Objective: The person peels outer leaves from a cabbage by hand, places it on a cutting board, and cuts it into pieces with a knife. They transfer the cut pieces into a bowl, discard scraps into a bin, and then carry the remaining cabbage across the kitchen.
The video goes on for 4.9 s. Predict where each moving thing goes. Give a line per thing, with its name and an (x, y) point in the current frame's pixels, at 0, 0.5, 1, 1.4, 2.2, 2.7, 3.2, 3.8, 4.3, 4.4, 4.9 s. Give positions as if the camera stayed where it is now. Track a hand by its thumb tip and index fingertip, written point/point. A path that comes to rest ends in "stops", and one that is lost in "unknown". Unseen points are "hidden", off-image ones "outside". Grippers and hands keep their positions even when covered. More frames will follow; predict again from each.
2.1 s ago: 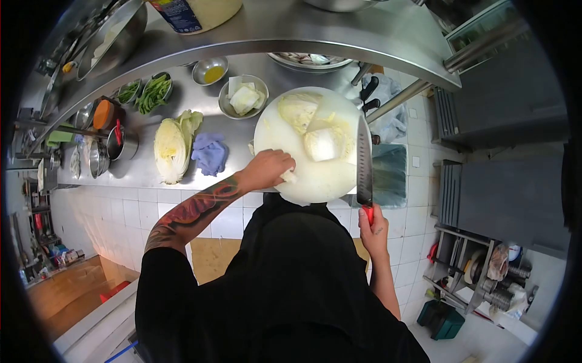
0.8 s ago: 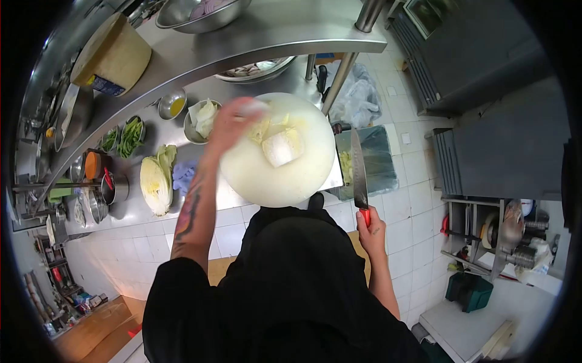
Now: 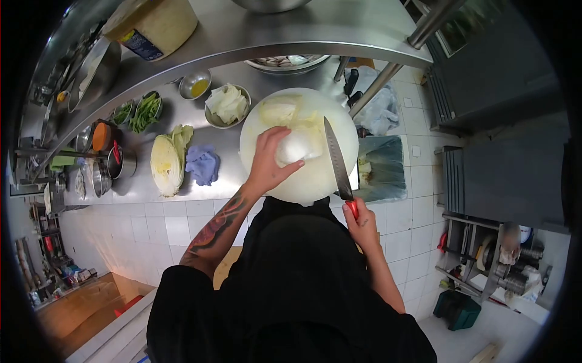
red-handled kitchen knife: (339, 168) (289, 171) (285, 170) (333, 161) (352, 175) (335, 163) (279, 162) (317, 158) (356, 168) (354, 172) (352, 172)
left hand: (300, 161)/(292, 128) (268, 180)/(267, 171) (263, 180)/(264, 171) (266, 172)/(282, 154) (307, 159)/(304, 126) (281, 171)/(266, 145) (266, 175)/(263, 168) (268, 173)/(280, 154) (267, 120)/(259, 101) (303, 158)/(303, 126) (297, 166)/(287, 140)
right hand: (345, 204)/(349, 197) (313, 200)/(316, 189) (309, 197)/(317, 191) (342, 200)/(345, 195) (354, 206)/(359, 204) (341, 203)/(346, 194) (302, 197)/(306, 186) (331, 196)/(335, 187) (357, 204)/(360, 200) stops

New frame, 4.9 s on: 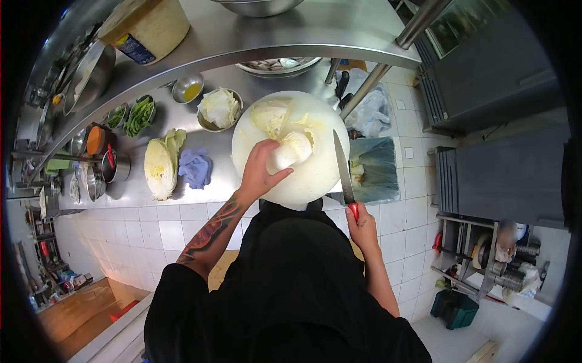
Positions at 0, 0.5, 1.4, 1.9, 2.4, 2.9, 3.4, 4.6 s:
red-handled kitchen knife: (344, 174) (345, 173) (343, 174) (343, 174) (336, 171) (287, 164) (278, 157) (335, 165)
white cabbage stem chunk: (296, 145) (293, 148) (293, 148) (293, 148) (281, 152) (272, 161) (272, 161) (232, 133)
white cabbage leaf piece: (283, 156) (246, 151) hidden hidden hidden hidden hidden hidden
left hand: (289, 168)/(278, 142) (240, 145)/(252, 142) (320, 147)/(324, 134) (253, 138)/(251, 119) (289, 166)/(274, 140) (271, 178)/(263, 165) (269, 175)/(264, 166) (244, 136)/(234, 115)
right hand: (348, 207)/(353, 201) (347, 206)/(351, 202) (347, 206)/(352, 201) (347, 208)/(353, 202) (343, 204)/(349, 197) (310, 198)/(313, 187) (299, 190)/(307, 186) (336, 199)/(340, 197)

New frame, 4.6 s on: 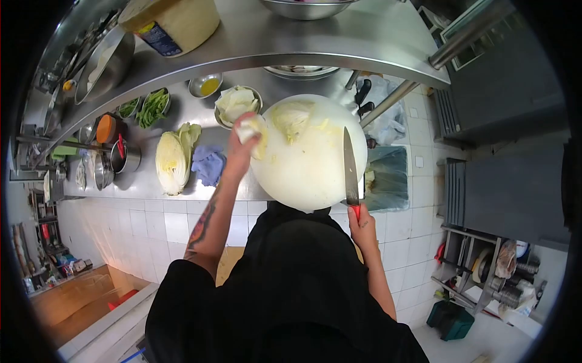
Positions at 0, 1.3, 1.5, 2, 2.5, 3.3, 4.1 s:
red-handled kitchen knife: (351, 172) (327, 139) stops
white cabbage stem chunk: (251, 133) (240, 96) (247, 95) (262, 93) (254, 91) (239, 93) (247, 92)
left hand: (264, 137)/(254, 115) (233, 92)/(231, 85) (242, 98)/(235, 86) (238, 94)/(225, 85) (252, 90)/(253, 80) (238, 86)/(243, 79) (238, 85)/(244, 81)
right hand: (349, 206)/(353, 204) (234, 97)/(244, 85) (245, 94)/(254, 87) (258, 89)/(266, 84) (256, 86)/(262, 80) (266, 82)/(269, 77) (254, 87)/(253, 80)

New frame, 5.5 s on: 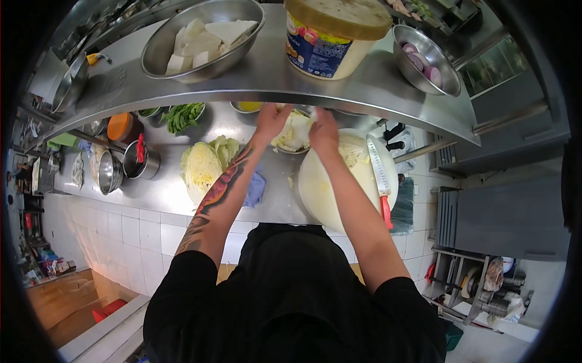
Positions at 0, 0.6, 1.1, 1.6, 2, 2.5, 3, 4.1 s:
red-handled kitchen knife: (379, 176) (379, 176) (379, 176) (379, 176) (380, 172) (383, 177) (360, 191) (353, 192)
leafy yellow-green cabbage chunk: (354, 152) (354, 152) (354, 152) (354, 152) (354, 152) (364, 156) (366, 182) (355, 181)
left hand: (291, 106)/(288, 102) (305, 120)/(306, 113) (306, 118)/(304, 105) (308, 130)/(306, 117) (305, 131)/(302, 121) (342, 166)/(365, 141) (340, 194)/(349, 176) (331, 196)/(339, 188)
right hand: (313, 120)/(318, 104) (283, 160)/(294, 138) (292, 153)/(295, 139) (370, 177)/(368, 171) (374, 167)/(377, 157) (382, 207)/(390, 193) (370, 225)/(374, 220) (366, 225)/(373, 227)

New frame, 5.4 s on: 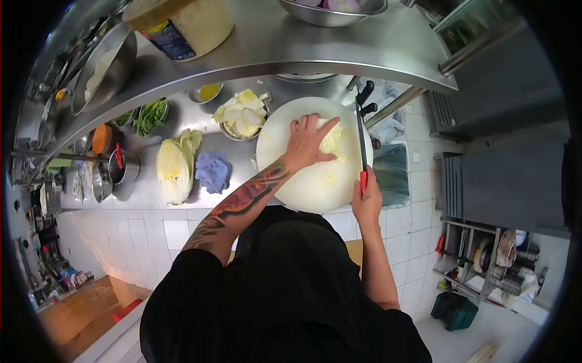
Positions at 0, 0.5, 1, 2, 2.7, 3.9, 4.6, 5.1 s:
red-handled kitchen knife: (363, 148) (370, 153) (306, 186) (385, 188) (373, 188) (369, 196) (375, 193) (368, 165)
napa cabbage half: (176, 168) (176, 168) (183, 168) (330, 185) (339, 182) (328, 182) stops
left hand: (331, 157)/(338, 119) (283, 157)/(258, 120) (177, 166)/(181, 166) (323, 191)/(320, 185) (355, 209)/(357, 158) (345, 203)/(342, 152) (341, 202)/(341, 151) (341, 198)/(340, 148)
right hand: (359, 178)/(370, 163) (359, 188)/(363, 179) (312, 221)/(317, 203) (386, 223)/(387, 212) (374, 223)/(377, 213) (382, 232)/(389, 234) (383, 226)/(387, 226) (377, 201)/(385, 185)

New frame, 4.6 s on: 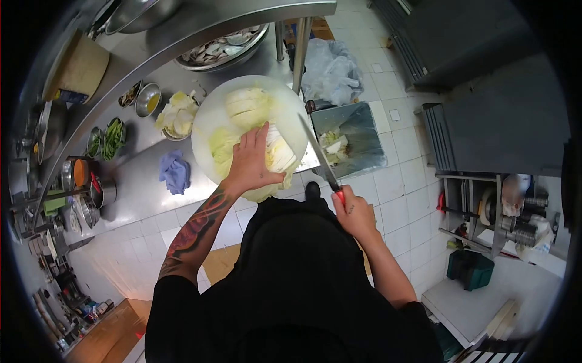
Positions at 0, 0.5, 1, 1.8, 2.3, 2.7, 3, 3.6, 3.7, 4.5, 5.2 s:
red-handled kitchen knife: (321, 157) (305, 130) (291, 114) (290, 115) (290, 115) (290, 115) (290, 115) (290, 115) (290, 115) (291, 109) (255, 146)
napa cabbage half: (255, 158) (256, 156) (256, 157) (179, 155) (190, 154) (213, 136) (202, 125) (216, 155) (211, 158) (196, 164) (221, 162)
long outer cabbage leaf: hidden hidden (271, 185) (334, 144) (325, 152) (318, 158) (318, 158) hidden hidden hidden hidden
left hand: (280, 174)/(265, 122) (277, 170)/(260, 120) (274, 164)/(259, 116) (148, 156)/(168, 128) (165, 155)/(180, 135) (216, 128)/(188, 107) (217, 131)/(168, 99) (171, 157)/(182, 132) (169, 165)/(194, 140) (209, 169)/(184, 140) (242, 163)/(221, 136)
right hand: (335, 193)/(342, 192) (320, 166)/(327, 146) (301, 155)/(304, 135) (373, 146)/(374, 141) (302, 155)/(304, 139) (204, 147)/(229, 102) (208, 152)/(209, 108) (242, 122)/(213, 129) (231, 126)/(210, 132) (300, 150)/(301, 128) (290, 172)/(294, 162)

